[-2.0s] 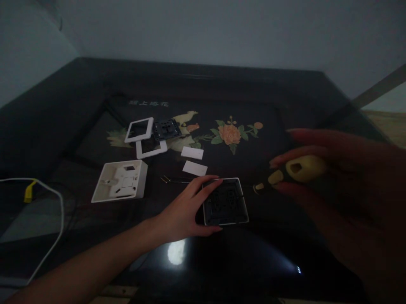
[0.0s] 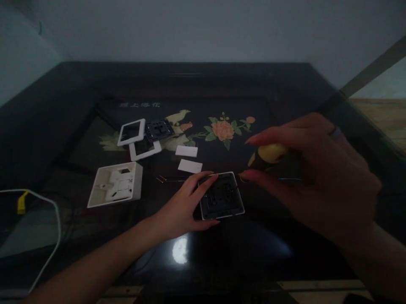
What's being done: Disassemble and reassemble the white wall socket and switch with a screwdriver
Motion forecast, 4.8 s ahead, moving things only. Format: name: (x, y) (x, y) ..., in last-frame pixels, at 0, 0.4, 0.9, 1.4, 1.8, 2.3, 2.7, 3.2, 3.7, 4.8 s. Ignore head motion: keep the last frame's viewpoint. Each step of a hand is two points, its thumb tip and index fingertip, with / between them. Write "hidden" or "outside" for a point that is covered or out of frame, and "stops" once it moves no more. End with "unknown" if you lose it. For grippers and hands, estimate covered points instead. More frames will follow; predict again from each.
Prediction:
right hand: (245, 162)/(244, 143) (247, 176)/(246, 154) (249, 169)/(247, 148) (247, 166)/(245, 147) (248, 169)/(244, 154) (252, 166)/(245, 147) (259, 172)/(254, 154) (253, 177)/(252, 156) (251, 174)/(241, 145) (264, 175)/(247, 138)

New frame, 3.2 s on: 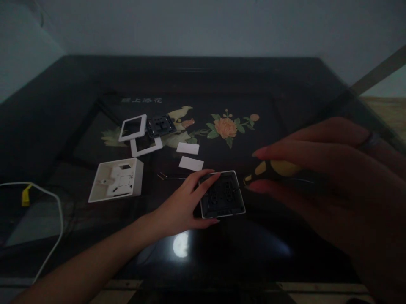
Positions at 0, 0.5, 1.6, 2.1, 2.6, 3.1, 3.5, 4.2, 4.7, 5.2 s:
yellow and black screwdriver: (263, 170) (261, 169) (265, 166) (266, 168) (263, 169) (259, 179) (260, 175) (261, 173) (265, 171) (263, 170)
right hand: (257, 178)/(257, 156) (255, 175)/(245, 144) (268, 176)/(252, 136) (275, 180)/(259, 144) (265, 172)/(239, 142) (260, 182)/(246, 157) (262, 186)/(250, 157) (264, 179)/(247, 146) (268, 178)/(254, 141) (271, 178)/(247, 145)

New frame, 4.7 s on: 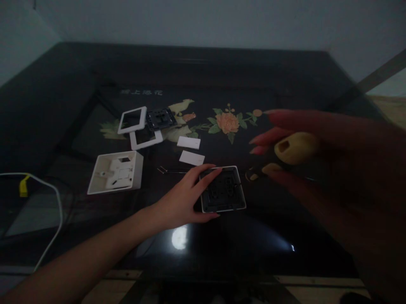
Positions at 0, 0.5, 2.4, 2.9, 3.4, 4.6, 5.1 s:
yellow and black screwdriver: (273, 164) (270, 163) (294, 141) (214, 201) (156, 166) (166, 162) (168, 165)
left hand: (217, 218)/(224, 169) (217, 218)/(224, 169) (218, 228)/(224, 168) (206, 204)/(216, 175) (131, 161)/(145, 138) (150, 162)/(148, 131) (157, 169)/(144, 131)
right hand: (274, 173)/(264, 130) (277, 173)/(256, 136) unknown

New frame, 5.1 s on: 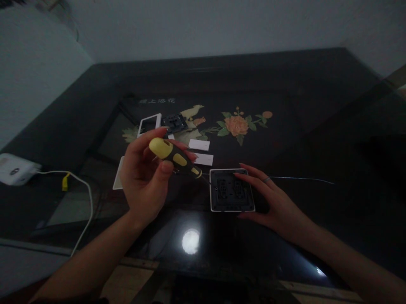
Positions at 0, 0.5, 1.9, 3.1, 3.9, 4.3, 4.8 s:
yellow and black screwdriver: (181, 160) (232, 167) (213, 158) (210, 152) stops
left hand: (172, 164)/(163, 132) (237, 179)/(269, 149) (230, 180)/(252, 138) (215, 164)/(253, 113) (225, 172)/(233, 143) (214, 165)/(244, 123) (215, 166)/(241, 132)

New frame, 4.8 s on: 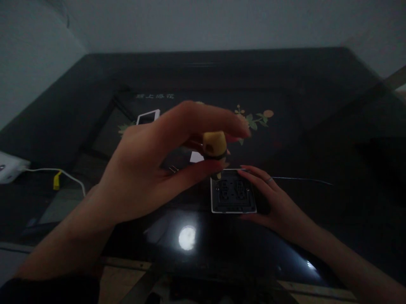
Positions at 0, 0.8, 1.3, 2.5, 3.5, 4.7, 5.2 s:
yellow and black screwdriver: (216, 156) (220, 160) (225, 164) (216, 163) (219, 155) (226, 184) (223, 166)
left hand: (221, 169)/(253, 134) (219, 175)/(263, 122) unknown

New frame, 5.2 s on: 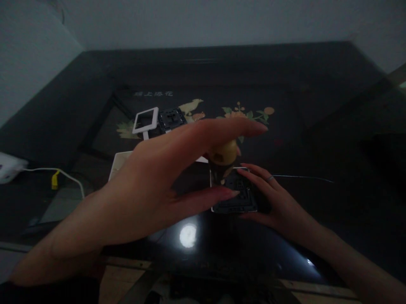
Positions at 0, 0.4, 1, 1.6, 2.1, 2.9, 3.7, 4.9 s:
yellow and black screwdriver: (222, 165) (222, 168) (206, 170) (185, 146) (200, 179) (199, 171) (203, 171) (203, 171)
black switch module: (234, 191) (234, 191) (234, 191) (234, 191) (234, 191) (236, 185) (243, 189) (245, 190)
left hand: (230, 190)/(261, 132) (235, 190)/(256, 138) (219, 185)/(251, 126) (201, 163)/(216, 114) (205, 193)/(217, 194) (202, 202)/(211, 204) (205, 187)/(214, 176) (219, 195)/(224, 189)
right hand: (241, 208)/(237, 170) (241, 208)/(237, 171) (240, 209)/(236, 170) (232, 210)/(223, 173) (232, 208)/(224, 171) (238, 199)/(229, 176) (249, 178)/(247, 169) (239, 199)/(232, 176)

